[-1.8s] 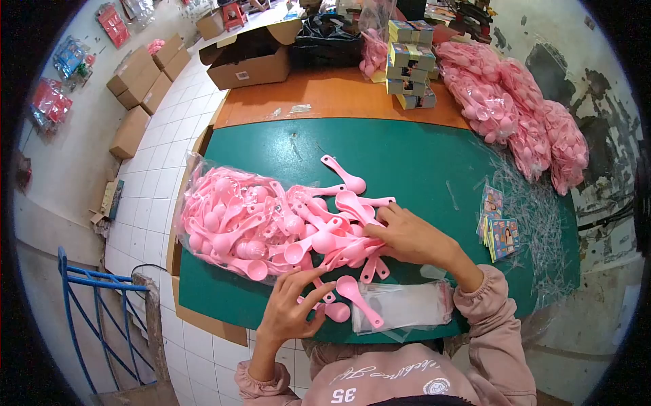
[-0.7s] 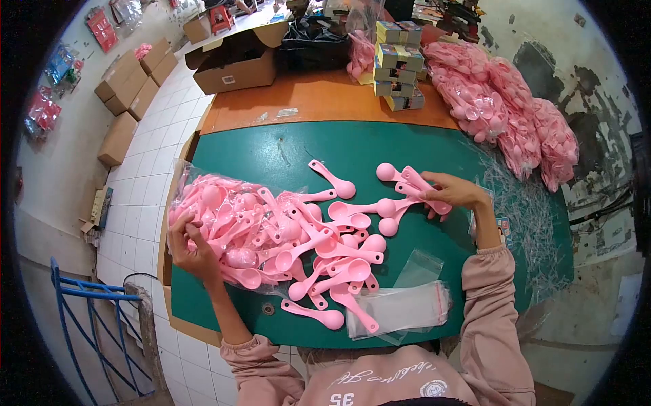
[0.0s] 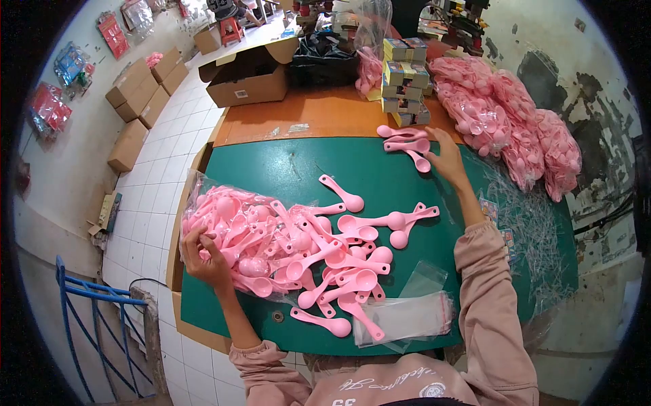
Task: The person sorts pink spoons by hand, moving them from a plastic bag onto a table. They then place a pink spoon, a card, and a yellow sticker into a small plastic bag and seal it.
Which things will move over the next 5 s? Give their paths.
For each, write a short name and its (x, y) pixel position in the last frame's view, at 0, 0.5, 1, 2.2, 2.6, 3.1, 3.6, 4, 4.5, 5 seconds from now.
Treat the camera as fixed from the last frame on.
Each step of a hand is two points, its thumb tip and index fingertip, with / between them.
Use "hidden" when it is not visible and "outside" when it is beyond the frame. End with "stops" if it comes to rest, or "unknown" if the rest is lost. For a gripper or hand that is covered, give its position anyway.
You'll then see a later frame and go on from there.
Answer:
pair of pink spoons: (409, 221) (409, 220) (420, 135) hidden hidden hidden hidden hidden hidden hidden
pink plastic spoon: (361, 222) (361, 222) (361, 222) (365, 220) (354, 194) (355, 186) hidden hidden hidden hidden
pink plastic spoon: hidden hidden hidden (377, 246) (377, 246) (366, 209) (385, 155) stops
pink plastic spoon: hidden hidden hidden (343, 234) (343, 234) (343, 234) (342, 236) (365, 215) (459, 172) (459, 172)
pink plastic spoon: hidden hidden hidden hidden (373, 258) (373, 258) (373, 258) (373, 258) (377, 251) (384, 204)
left hand: (199, 237)/(202, 228) (194, 240)/(196, 232) (183, 242)/(185, 235) (187, 236)/(191, 232) (189, 236)/(192, 232) (189, 235)/(191, 231) (190, 234)/(191, 229) (191, 234)/(191, 229) (156, 256)/(160, 249) (154, 260)/(157, 252)
right hand: (424, 153)/(429, 128) (424, 228)/(417, 216) (374, 207)/(359, 183) (389, 209)/(382, 206) (422, 144)/(422, 131) (377, 212)/(365, 200) (353, 252)/(339, 251) (381, 207)/(365, 206) (397, 274)/(385, 265) (412, 219)/(405, 213)

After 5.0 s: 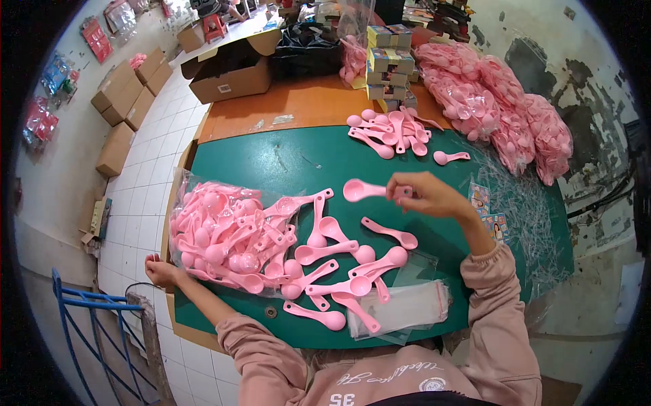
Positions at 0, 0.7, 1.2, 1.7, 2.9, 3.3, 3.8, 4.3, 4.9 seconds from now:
pink plastic spoon: (372, 191) (399, 161) (399, 161) (399, 161) (399, 161) (399, 161) hidden hidden hidden
pink plastic spoon: (357, 310) (357, 310) (357, 310) (357, 310) (357, 310) (357, 310) (352, 306) (363, 191) (372, 167)
pink plastic spoon: (316, 316) (316, 316) (316, 316) (316, 316) (316, 316) (316, 316) (316, 316) (322, 309) (327, 281)
pink plastic spoon: (317, 221) (317, 221) (317, 221) (317, 221) (319, 228) (352, 224) (344, 142) stops
left hand: (145, 263)/(148, 255) (146, 260)/(147, 252) (146, 259)/(148, 251) (146, 260)/(148, 252) (438, 309)/(434, 270) (404, 325)/(416, 312) (304, 326)/(322, 306) (307, 310)/(321, 287) (316, 290)/(323, 277)
right hand: (402, 206)/(394, 199) (397, 254)/(389, 236) (372, 262)/(383, 251) (393, 242)/(397, 229) (345, 235)/(317, 215) (361, 223)/(358, 215) (348, 307)/(340, 272) (354, 193)/(357, 193) (326, 275)/(304, 263)

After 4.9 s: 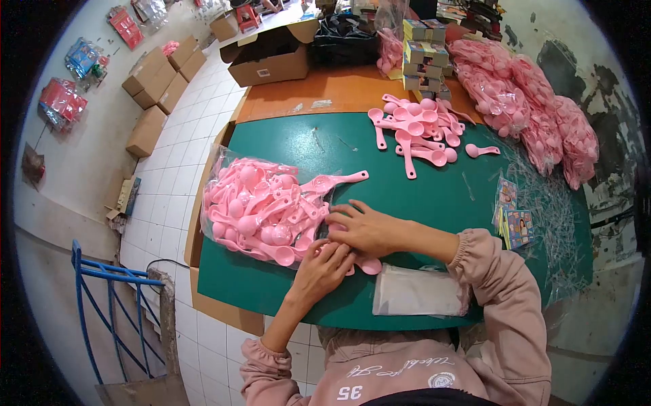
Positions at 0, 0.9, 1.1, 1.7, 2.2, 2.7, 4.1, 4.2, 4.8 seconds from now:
clear plastic bag of pink spoons: (260, 208) (267, 209) (265, 212) (292, 194) (287, 205) stops
pink plastic spoon: (356, 260) (372, 98) (372, 98) (372, 98) (372, 98) (372, 98) (372, 98) (372, 98) hidden
pink plastic spoon: (340, 180) (340, 186) (370, 178) hidden hidden hidden hidden hidden hidden
left hand: (344, 269)/(352, 255) (213, 169)/(207, 161) (199, 190)/(204, 194) (218, 151)/(231, 142) (181, 160)/(193, 161) (221, 186)/(217, 185) stops
right hand: (355, 254)/(335, 239) (357, 199)/(352, 184) (388, 181)/(383, 173) (395, 166)/(388, 153) (381, 214)/(372, 188) (400, 212)/(397, 197) (394, 223)/(369, 209) (393, 221)/(374, 209) (398, 217)/(386, 202)

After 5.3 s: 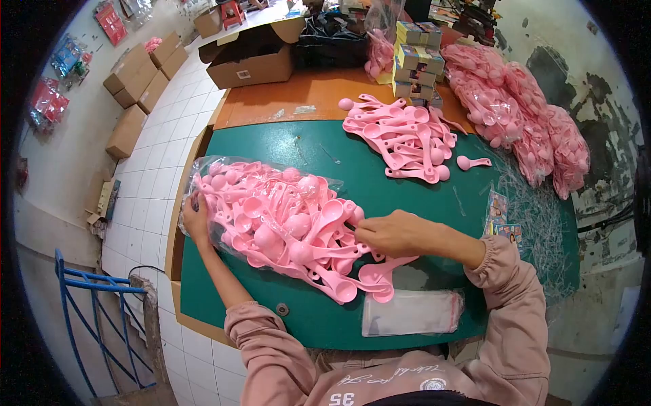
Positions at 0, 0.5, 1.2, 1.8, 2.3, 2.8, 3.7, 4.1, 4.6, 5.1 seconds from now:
right hand: (376, 248)/(365, 238) (411, 164)/(400, 139) (392, 268)/(380, 259) (405, 271)/(399, 259) (386, 264)/(379, 253) (351, 223)/(341, 206) (428, 138)/(437, 120) (396, 254)/(383, 240) (345, 209)/(354, 188) (431, 171)/(430, 163)

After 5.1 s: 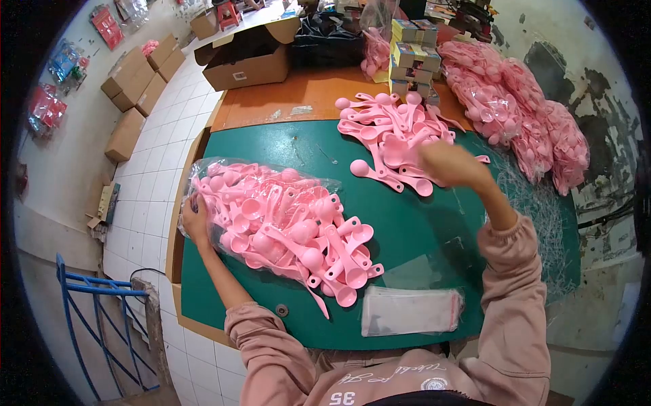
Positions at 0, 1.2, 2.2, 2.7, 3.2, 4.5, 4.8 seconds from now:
right hand: (428, 169)/(427, 162) (372, 209)/(343, 200) (368, 178)/(352, 173) (359, 237)/(357, 230) (372, 272)/(370, 252) (330, 268)/(330, 239) (321, 271)/(316, 252)

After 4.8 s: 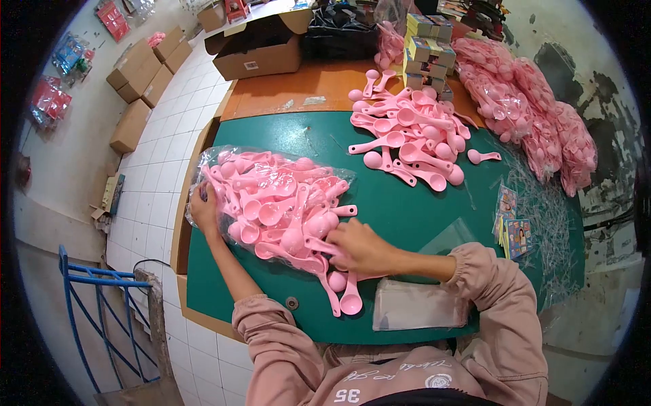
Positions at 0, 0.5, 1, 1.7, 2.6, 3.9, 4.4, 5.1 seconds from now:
clear plastic bag of pink spoons: (275, 203) (274, 202) (271, 204) (253, 213) (268, 215) stops
left hand: (207, 185)/(202, 184) (208, 184)/(203, 184) (197, 184)/(201, 191) (159, 191)/(164, 187) (206, 177)/(212, 171) stops
right hand: (334, 264)/(330, 244) (410, 177)/(405, 153) (345, 273)/(343, 264) (437, 112)/(434, 97) (373, 253)/(366, 243) (424, 126)/(424, 107) (364, 232)/(359, 220) (350, 209)/(347, 198)

